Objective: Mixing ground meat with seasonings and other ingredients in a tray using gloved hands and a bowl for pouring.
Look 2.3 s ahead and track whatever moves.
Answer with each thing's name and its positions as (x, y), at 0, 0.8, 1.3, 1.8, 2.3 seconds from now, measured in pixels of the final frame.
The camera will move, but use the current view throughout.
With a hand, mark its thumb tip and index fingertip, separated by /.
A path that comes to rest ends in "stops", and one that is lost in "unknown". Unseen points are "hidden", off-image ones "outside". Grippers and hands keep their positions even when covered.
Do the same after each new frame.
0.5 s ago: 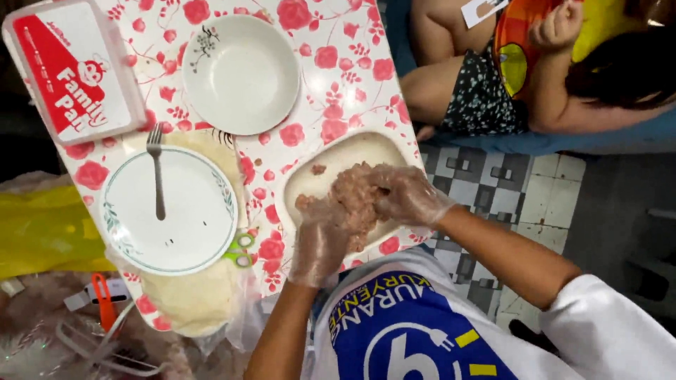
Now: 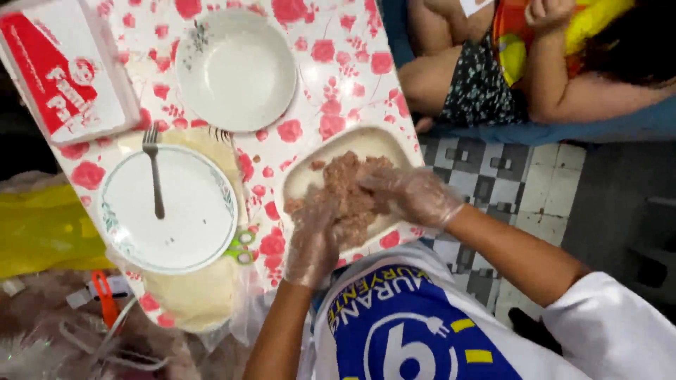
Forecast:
left hand: (336, 230)/(335, 204) (347, 200)/(332, 188) (356, 238)/(328, 206) (335, 215)/(323, 198) (353, 239)/(318, 197)
right hand: (375, 208)/(359, 187) (364, 208)/(358, 174) (386, 220)/(382, 178) (353, 213)/(358, 194) (358, 236)/(365, 207)

